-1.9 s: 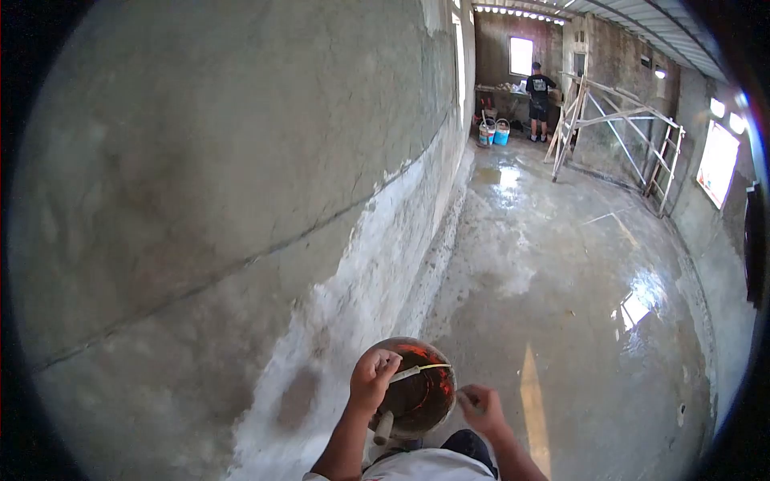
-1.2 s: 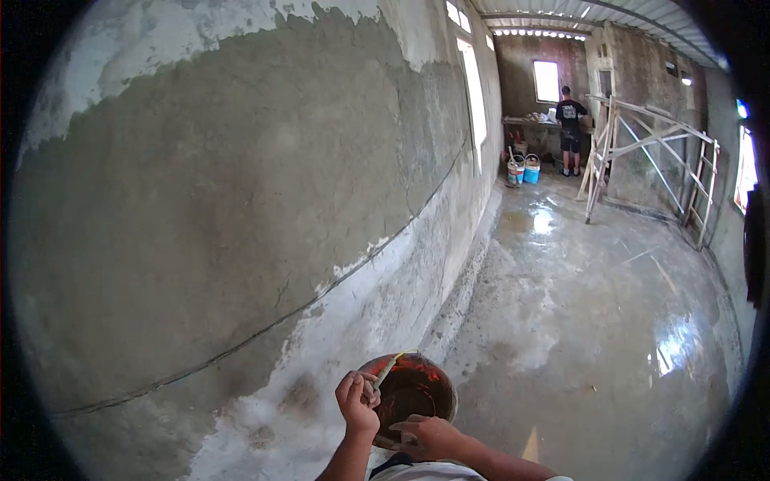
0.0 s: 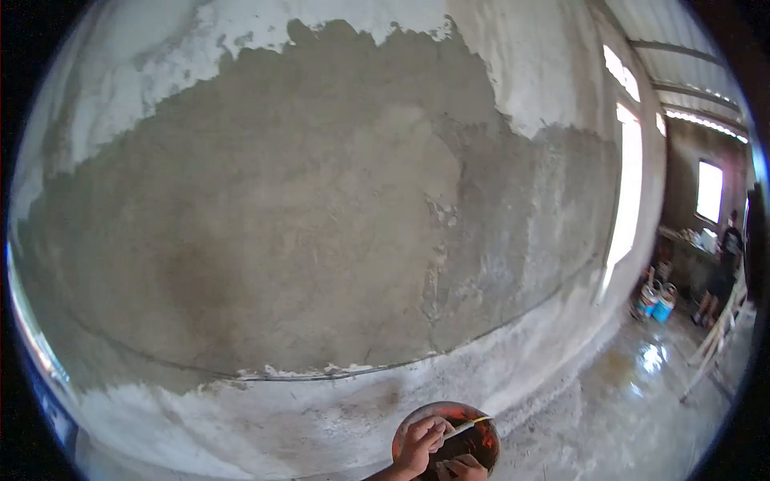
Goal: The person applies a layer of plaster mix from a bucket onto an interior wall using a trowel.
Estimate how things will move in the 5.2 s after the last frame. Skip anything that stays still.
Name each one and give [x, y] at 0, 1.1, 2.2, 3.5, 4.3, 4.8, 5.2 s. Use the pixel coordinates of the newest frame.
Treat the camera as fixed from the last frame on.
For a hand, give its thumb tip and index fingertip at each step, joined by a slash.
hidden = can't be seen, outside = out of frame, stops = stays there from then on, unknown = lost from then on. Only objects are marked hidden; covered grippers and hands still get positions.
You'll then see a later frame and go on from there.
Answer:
orange plaster bucket: [448, 443] [433, 459] [529, 430] [527, 422] [511, 425] [497, 441] [424, 467]
wooden-handled trowel: [450, 467] [453, 463] [537, 439] hidden [541, 434] [522, 443] outside
left hand: [436, 423]/[448, 431] [434, 425]/[440, 428] [536, 400]/[534, 399] [527, 383]/[524, 385] [456, 422]/[456, 421] [467, 438]/[448, 423] [405, 465]/[386, 450]
right hand: [443, 469]/[445, 466] [461, 471]/[464, 467] [550, 445]/[547, 428] [542, 405]/[547, 380] [526, 384]/[528, 370] [499, 393]/[498, 376] outside/[471, 468]

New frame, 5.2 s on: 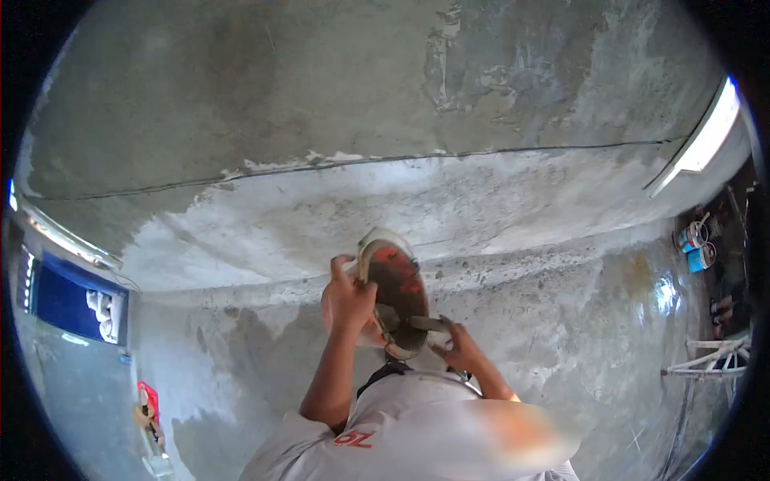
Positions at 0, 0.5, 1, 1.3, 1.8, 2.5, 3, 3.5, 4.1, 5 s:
orange plaster bucket: [385, 298] [336, 306] [313, 294] [319, 277] [309, 242] [280, 249] [261, 261] [251, 264] [263, 270] [287, 266]
wooden-handled trowel: [407, 321] [365, 322] [338, 309] [340, 290] [341, 253] [306, 254] [284, 274] [298, 272] [320, 307] [380, 219]
left hand: [363, 290]/[347, 266] [309, 309]/[286, 287] [285, 293]/[267, 271] [292, 272]/[272, 250] [281, 245]/[263, 221] [249, 247]/[234, 220] [229, 255]/[218, 228] [223, 257]/[211, 234] [239, 253]/[225, 235] [250, 263]/[237, 255]
right hand: [432, 345]/[442, 316] [394, 325]/[400, 303] [363, 319]/[360, 301] [365, 301]/[367, 286] [367, 262]/[367, 249] [337, 263]/[326, 249] [308, 282]/[290, 267] [330, 272]/[315, 259] [346, 307]/[340, 296] [419, 256]/[396, 254]

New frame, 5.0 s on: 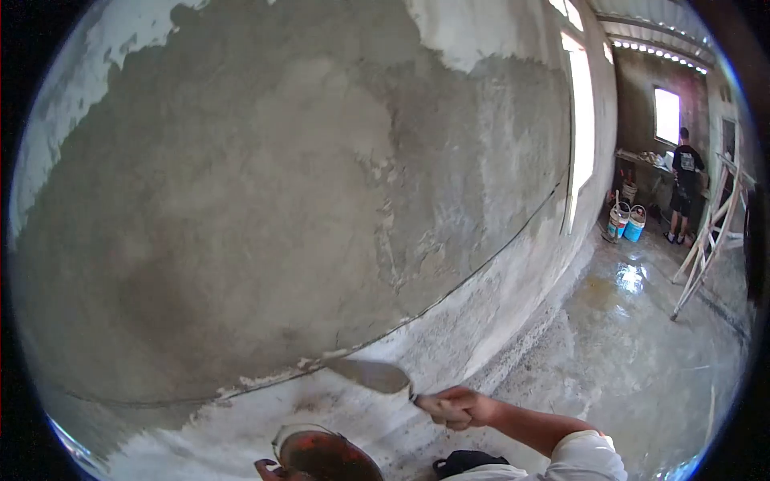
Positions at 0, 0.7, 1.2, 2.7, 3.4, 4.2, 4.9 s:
orange plaster bucket: [327, 459] [404, 399] hidden [382, 424] [389, 425] [392, 418] [384, 435]
wooden-handled trowel: [402, 390] [470, 70] hidden [443, 404] [410, 437] [399, 433] [498, 229]
left hand: [290, 467]/[274, 463] [384, 427]/[369, 427] unknown
right hand: [446, 398]/[426, 407] [487, 98]/[490, 77] unknown

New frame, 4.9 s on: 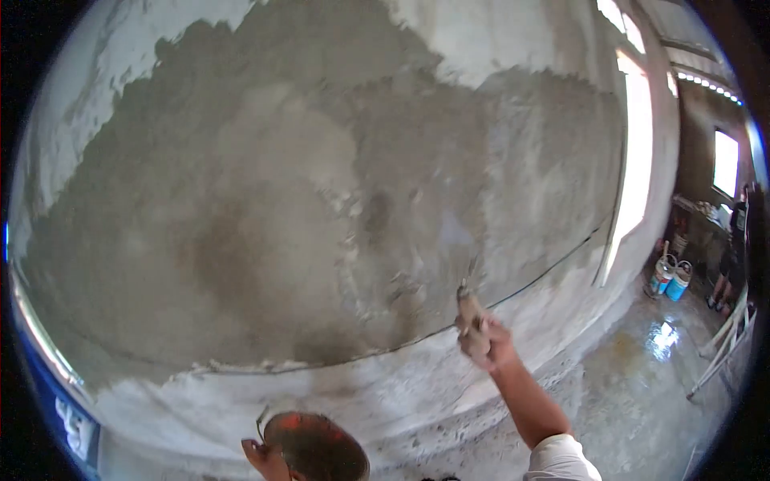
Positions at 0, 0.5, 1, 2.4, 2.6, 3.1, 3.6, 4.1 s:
orange plaster bucket: [313, 450] [361, 429] [363, 433] [301, 459] [290, 459] [271, 479] outside [301, 475]
wooden-handled trowel: [466, 289] [484, 123] [485, 124] [323, 459] [302, 475] outside outside [365, 479]
left hand: [272, 444]/[256, 439] [330, 446]/[316, 447] [333, 450]/[319, 449] [259, 449]/[235, 438] [248, 450]/[226, 439] [235, 465]/[213, 453] [247, 470]/[225, 459] [266, 454]/[255, 448]
right hand: [490, 319]/[463, 311] [508, 166]/[510, 137] [507, 173]/[507, 140] [355, 470]/[342, 455] outside/[318, 474] outside outside [386, 463]/[379, 462]

